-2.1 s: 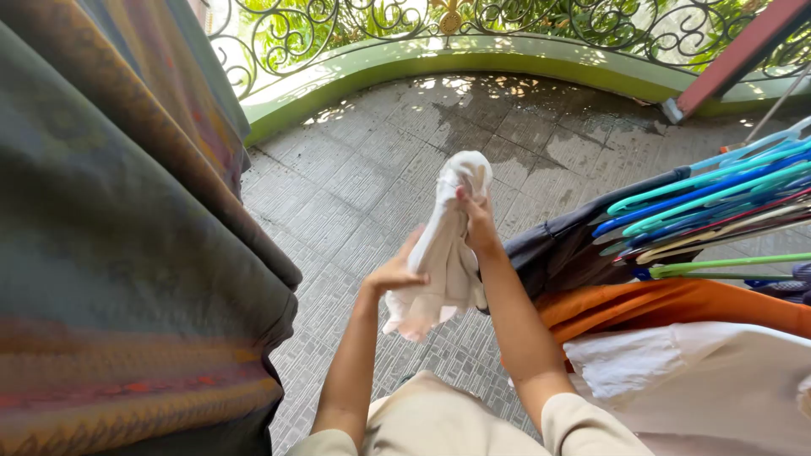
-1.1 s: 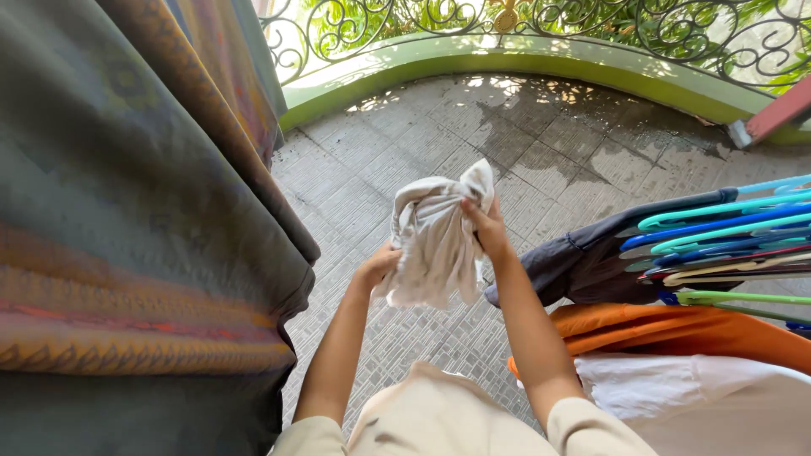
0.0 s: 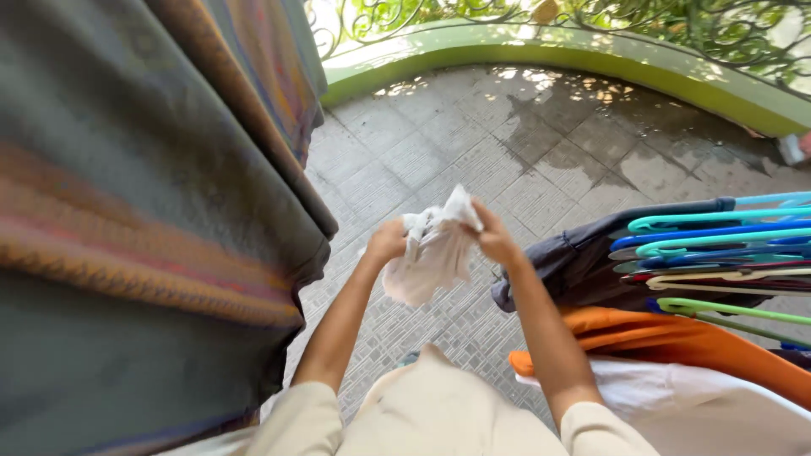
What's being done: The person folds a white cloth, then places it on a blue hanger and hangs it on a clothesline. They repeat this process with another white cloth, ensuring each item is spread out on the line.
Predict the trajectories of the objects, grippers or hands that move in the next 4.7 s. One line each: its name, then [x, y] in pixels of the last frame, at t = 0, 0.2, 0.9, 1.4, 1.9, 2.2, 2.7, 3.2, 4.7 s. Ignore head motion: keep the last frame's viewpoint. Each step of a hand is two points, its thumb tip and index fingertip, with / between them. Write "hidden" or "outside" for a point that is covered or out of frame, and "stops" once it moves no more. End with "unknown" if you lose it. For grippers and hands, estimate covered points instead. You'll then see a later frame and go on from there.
crumpled white cloth: [431, 251] [451, 241] [431, 222] [426, 226] [440, 241] [442, 249] [450, 247] [442, 231] outside
left hand: [423, 235]/[414, 227] [433, 245]/[437, 234] [397, 222]/[394, 187] [388, 206]/[385, 190] [407, 226]/[411, 193] [430, 224]/[431, 192] [425, 239]/[421, 216] [460, 276]/[460, 240] outside
right hand: [459, 235]/[459, 200] [473, 189]/[477, 171] [474, 213]/[471, 170] [472, 187]/[480, 166] [461, 200]/[459, 176] [471, 232]/[465, 208] [475, 212]/[476, 197] [466, 236]/[459, 215] outside/[595, 442]

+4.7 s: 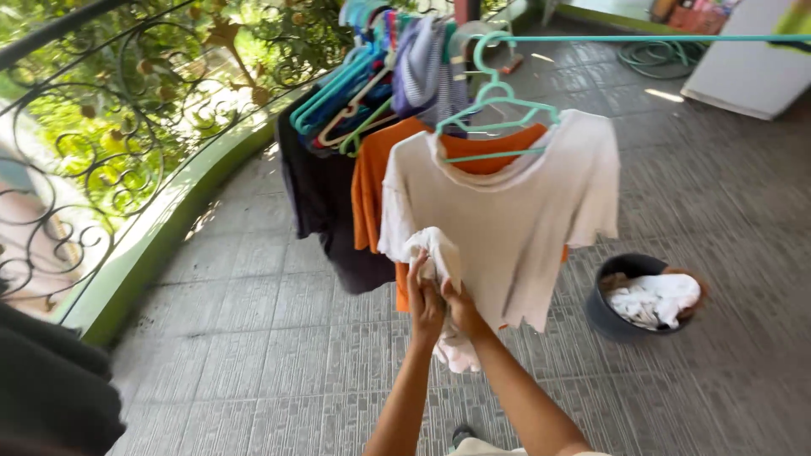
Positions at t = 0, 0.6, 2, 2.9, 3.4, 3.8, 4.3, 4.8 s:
crumpled white cloth: [438, 266] [548, 327] [549, 349] [411, 249] [398, 216] [405, 222] [462, 295] [579, 361]
orange shirt on clear hanger: [373, 184] [373, 184] [373, 184] [373, 184] [417, 161] [419, 180] [496, 193] [615, 234]
white T-shirt on mint hanger: [501, 215] [501, 215] [501, 215] [501, 215] [549, 196] [557, 190] [587, 227] [691, 302]
left hand: [429, 279]/[423, 257] [533, 303]/[536, 276] [509, 288]/[523, 272] [390, 171]/[384, 139] [400, 166]/[400, 161] [407, 189]/[421, 169] [473, 222]/[497, 193] [584, 285]/[617, 241]
right hand: [444, 274]/[436, 262] [551, 318]/[544, 308] [572, 286]/[575, 268] [416, 204]/[425, 171] [414, 188]/[413, 153] [429, 199]/[434, 184] [526, 246]/[522, 234] [699, 334]/[697, 318]

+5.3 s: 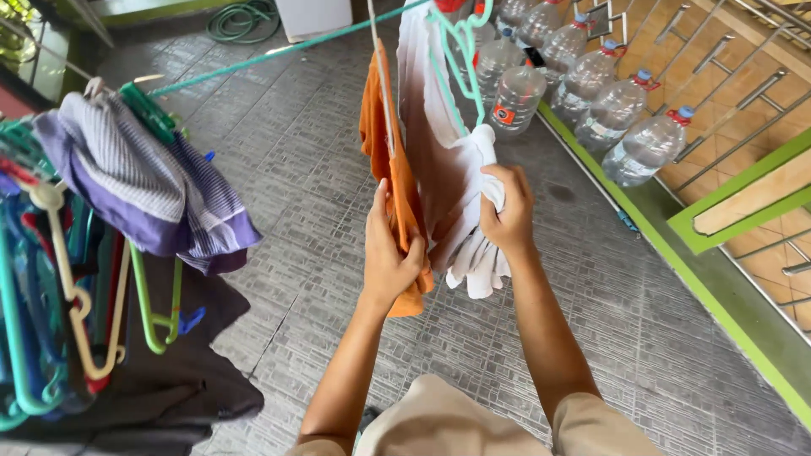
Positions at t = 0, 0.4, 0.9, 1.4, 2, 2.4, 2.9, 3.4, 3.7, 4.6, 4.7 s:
crumpled white cloth: [479, 256] [428, 297] [319, 395] outside outside outside outside outside outside outside outside
orange shirt on clear hanger: [395, 177] [354, 234] [282, 306] [214, 307] stops
white T-shirt on mint hanger: [444, 146] [420, 184] [331, 260] [132, 353] stops
dark gray shirt on light blue hanger: [171, 367] [171, 367] [171, 367] [171, 367] [177, 379] [169, 323] [155, 315] [132, 345] [136, 347] outside outside
bunch of colorful plastic hangers: [44, 298] [44, 298] [44, 298] [44, 298] [44, 298] [67, 282] [59, 277] [94, 252] [89, 258] [54, 284] [64, 286]
left hand: [411, 235]/[379, 182] [386, 274]/[345, 222] [279, 358]/[246, 309] [145, 426]/[120, 408] [31, 420]/outside [48, 391]/[26, 369] [26, 372]/outside outside [7, 351]/[4, 308] outside outside
right hand: [488, 186]/[483, 171] [445, 232]/[446, 215] [320, 347]/[301, 335] [178, 418]/[138, 399] [133, 433]/[83, 404] [78, 419]/[44, 384] [29, 408]/[26, 382] [90, 365]/[77, 355] [102, 370]/[82, 362] [59, 405]/[64, 373] [37, 417]/[64, 375]

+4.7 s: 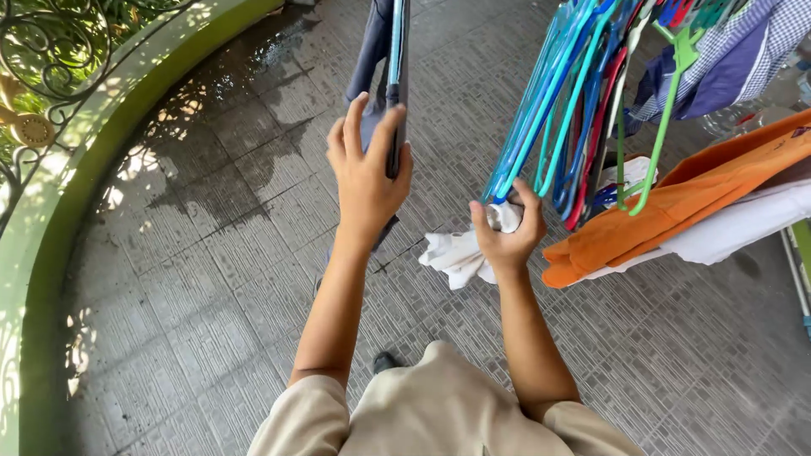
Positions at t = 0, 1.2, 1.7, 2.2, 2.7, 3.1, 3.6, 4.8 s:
crumpled white cloth: [461, 253] [482, 262] [481, 263] [471, 273] [479, 281] [490, 276] [543, 299] [753, 329]
dark gray shirt on light blue hanger: [384, 120] [378, 168] stops
translucent teal hanger: [522, 114] [515, 69] [417, 46] [451, 78] [427, 72] [427, 72] [427, 72] hidden
bunch of colorful plastic hangers: [568, 108] [575, 85] [560, 95] [565, 111] [556, 112] [546, 113] [568, 135] [568, 135]
left hand: [401, 148]/[400, 110] [488, 161]/[486, 119] [442, 157]/[430, 112] [466, 179]/[481, 146] [500, 200]/[523, 192] [470, 245]/[492, 239] [554, 310]/[563, 278] [754, 301]/[765, 296]
right hand: [477, 202]/[515, 181] [524, 184]/[531, 171] [516, 186]/[517, 171] [502, 204]/[510, 188] [517, 222]/[529, 207] [533, 234]/[544, 216] [609, 279]/[573, 262] outside

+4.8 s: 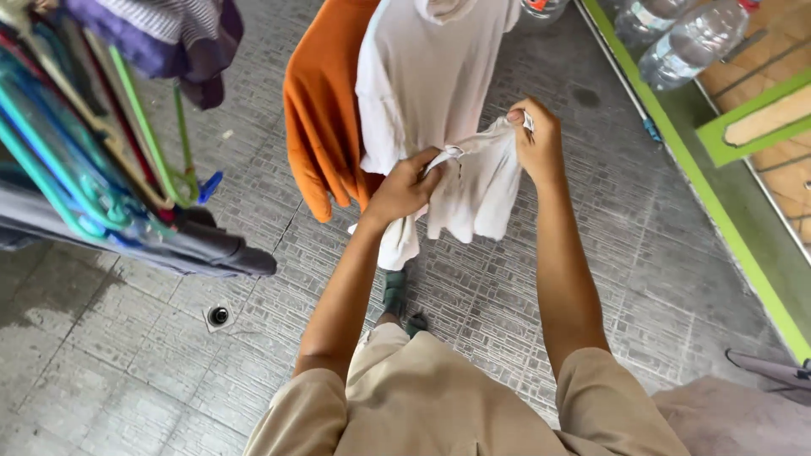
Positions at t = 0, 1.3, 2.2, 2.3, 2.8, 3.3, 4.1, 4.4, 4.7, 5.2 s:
crumpled white cloth: [466, 190] [526, 128] [609, 100] [619, 97] [605, 87] [592, 83] [559, 90] [554, 91] [541, 89] [536, 113]
left hand: [444, 169]/[453, 160] [517, 86]/[537, 73] [617, 58]/[641, 40] [650, 50]/[656, 22] [639, 19]/[663, 2] [643, 5]/outside [529, 37]/outside [546, 56]/[555, 35] [526, 46]/[532, 45] [500, 102]/[496, 82]
right hand: [509, 108]/[509, 115] [577, 111]/[573, 97] [659, 43]/[652, 41] [663, 24]/[657, 20] [629, 39]/[640, 38] [615, 24]/[628, 6] [556, 65]/[551, 59] [550, 57]/[546, 49] [575, 65]/[565, 57] [531, 74]/[514, 65]

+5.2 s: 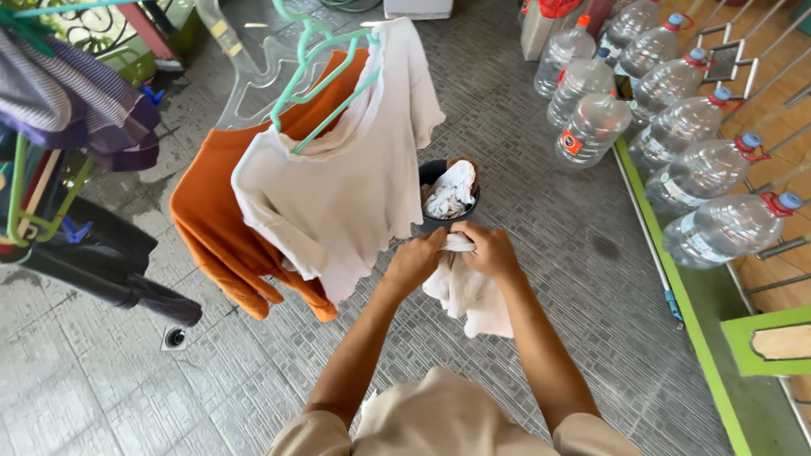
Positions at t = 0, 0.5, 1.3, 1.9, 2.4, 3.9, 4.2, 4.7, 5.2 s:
crumpled white cloth: [465, 281] [401, 306] [321, 367] [333, 364] [287, 394] outside outside outside outside
left hand: [439, 255]/[442, 235] [388, 289]/[402, 265] [306, 312]/[306, 312] [278, 362]/[285, 360] [232, 414]/[215, 394] outside outside outside outside
right hand: [467, 244]/[450, 231] [455, 254]/[434, 247] [374, 298]/[362, 282] [352, 303]/[345, 300] [231, 371]/[215, 384] outside outside outside outside

